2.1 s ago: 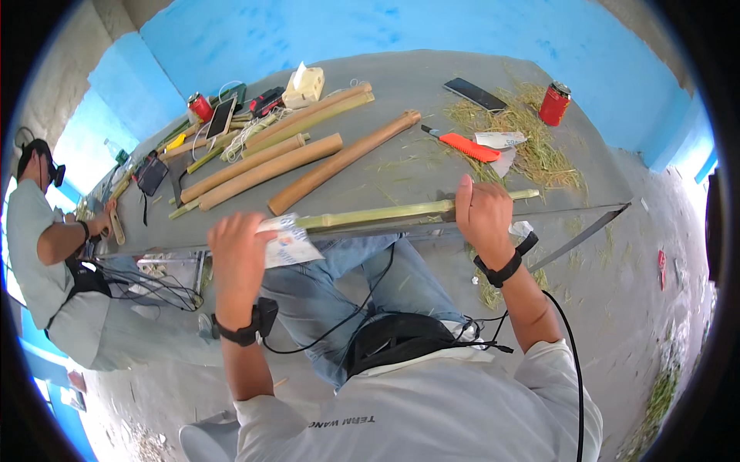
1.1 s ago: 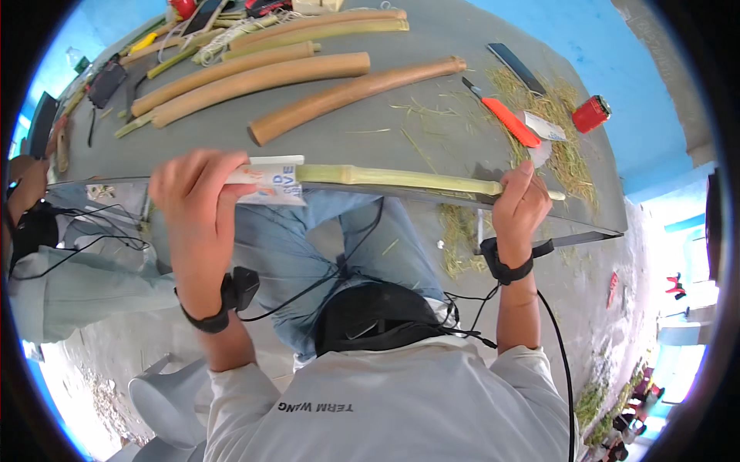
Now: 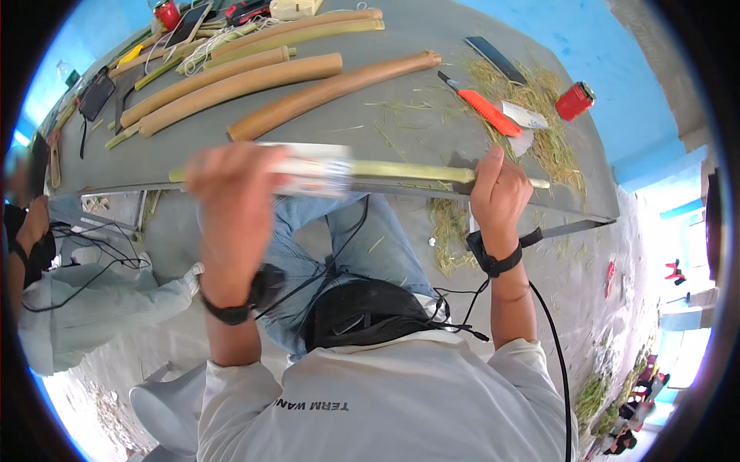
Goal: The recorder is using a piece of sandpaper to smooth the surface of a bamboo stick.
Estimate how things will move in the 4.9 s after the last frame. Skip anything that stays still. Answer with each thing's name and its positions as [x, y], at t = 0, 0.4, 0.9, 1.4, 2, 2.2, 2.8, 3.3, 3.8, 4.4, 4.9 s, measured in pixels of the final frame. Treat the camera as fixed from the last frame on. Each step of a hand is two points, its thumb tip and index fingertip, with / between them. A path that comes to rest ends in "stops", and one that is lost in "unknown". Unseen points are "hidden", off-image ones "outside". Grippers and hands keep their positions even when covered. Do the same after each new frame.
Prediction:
white printed sandpaper sheet: [294, 170] [258, 164] [235, 179] [239, 181] [230, 171] [268, 174] [279, 183] [286, 180] [277, 177] [288, 176] [290, 174]
left hand: [279, 181]/[287, 161] [246, 182]/[254, 160] [239, 185]/[235, 170] [243, 179]/[234, 167] [222, 167]/[216, 151] [265, 169]/[258, 158] [287, 136]/[268, 166] [293, 124]/[265, 164] [285, 122]/[262, 168] [308, 121]/[275, 165] [296, 122]/[264, 164]

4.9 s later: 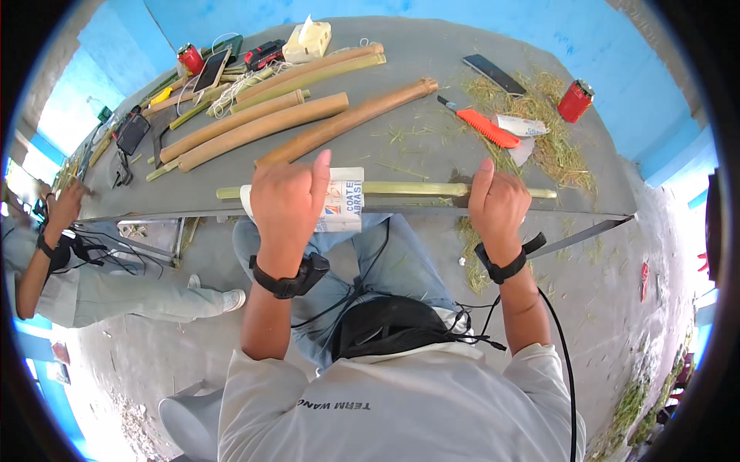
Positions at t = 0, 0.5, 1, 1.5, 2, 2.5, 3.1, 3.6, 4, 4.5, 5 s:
white printed sandpaper sheet: [312, 200] [259, 202] [277, 193] [313, 195] [325, 195] [282, 195] [283, 190] [246, 206] [299, 197] [280, 201] [265, 203]
left hand: [313, 156]/[290, 192] [270, 155]/[262, 188] [287, 157]/[277, 194] [323, 154]/[305, 190] [341, 151]/[319, 184] [288, 154]/[275, 187] [297, 149]/[279, 183] [239, 154]/[234, 189] [331, 147]/[310, 186] [302, 156]/[284, 190] [269, 164]/[253, 196]

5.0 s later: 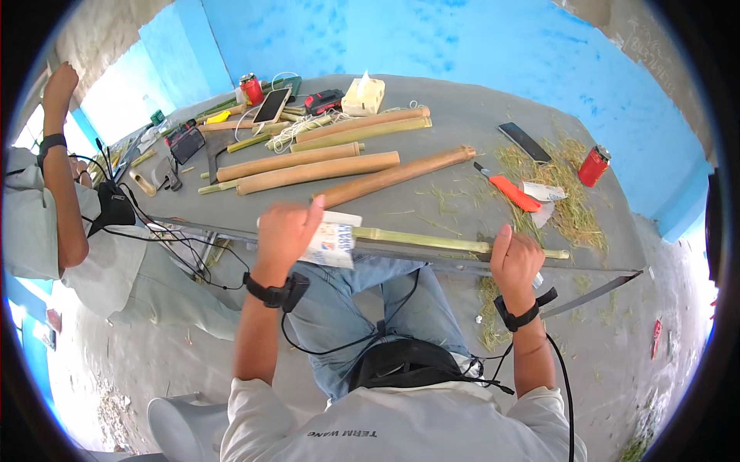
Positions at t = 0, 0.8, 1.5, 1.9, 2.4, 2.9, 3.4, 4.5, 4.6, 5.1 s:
white printed sandpaper sheet: [316, 237] [359, 247] [314, 238] [355, 249] [346, 245] [311, 235] [304, 242] [307, 246] [330, 248] [301, 245]
thin pale green bamboo stick: [416, 239] [421, 253] [413, 246] [424, 246] [429, 244] [424, 241] [418, 246] stops
left hand: [326, 203]/[305, 229] [363, 227]/[343, 252] [311, 203]/[304, 232] [372, 217]/[352, 245] [355, 208]/[335, 236] [316, 198]/[298, 228] [304, 203]/[290, 232] [322, 210]/[308, 240] [349, 216]/[330, 245] [306, 208]/[291, 235]

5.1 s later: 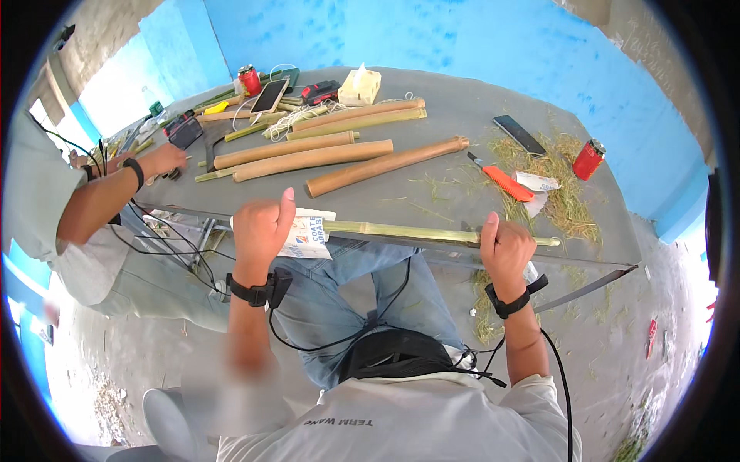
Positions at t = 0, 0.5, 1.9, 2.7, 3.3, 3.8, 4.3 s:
white printed sandpaper sheet: [291, 232] [333, 233] [359, 229] [350, 230] [327, 226] [295, 228] [350, 232]
left hand: [297, 195]/[282, 223] [345, 200]/[314, 227] [365, 200]/[334, 226] [352, 205]/[329, 229] [333, 200]/[309, 227] [297, 196]/[276, 223] [353, 200]/[327, 225]

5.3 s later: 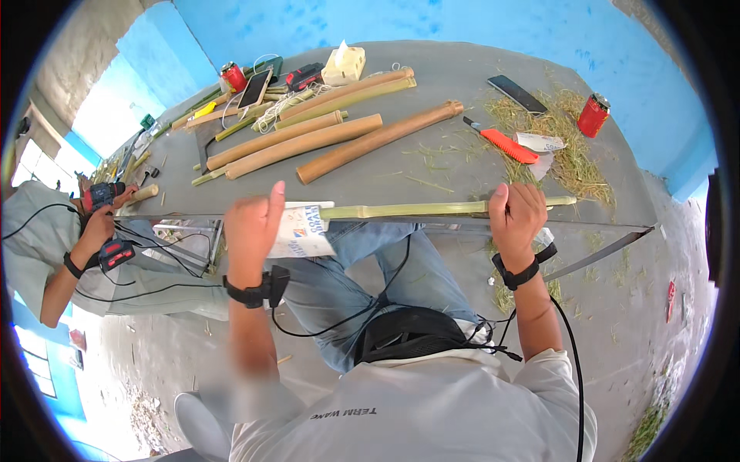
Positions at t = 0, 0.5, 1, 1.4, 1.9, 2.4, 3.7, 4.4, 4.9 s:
white printed sandpaper sheet: [287, 232] [300, 226] [322, 220] [300, 226] [350, 219] [344, 222] [324, 217] [336, 211] [295, 218]
left hand: [284, 186]/[267, 217] [301, 183]/[279, 216] [330, 190]/[310, 219] [302, 187]/[282, 220] [359, 186]/[335, 215] [349, 184]/[332, 217] [320, 183]/[304, 215] [324, 185]/[309, 218] [283, 184]/[273, 216]

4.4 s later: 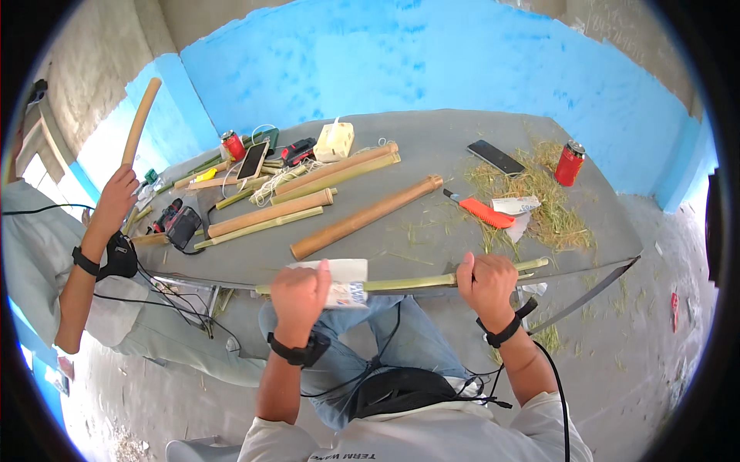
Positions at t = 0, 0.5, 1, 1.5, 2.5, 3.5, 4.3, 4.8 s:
white printed sandpaper sheet: [330, 283] [292, 288] [328, 287] [341, 284] [343, 284] [290, 287] stops
left hand: [318, 260]/[305, 288] [282, 257]/[272, 285] [319, 260]/[304, 288] [335, 260]/[320, 287] [338, 259]/[325, 287] [278, 258]/[273, 284] [274, 257]/[273, 282] [277, 263]/[272, 291]

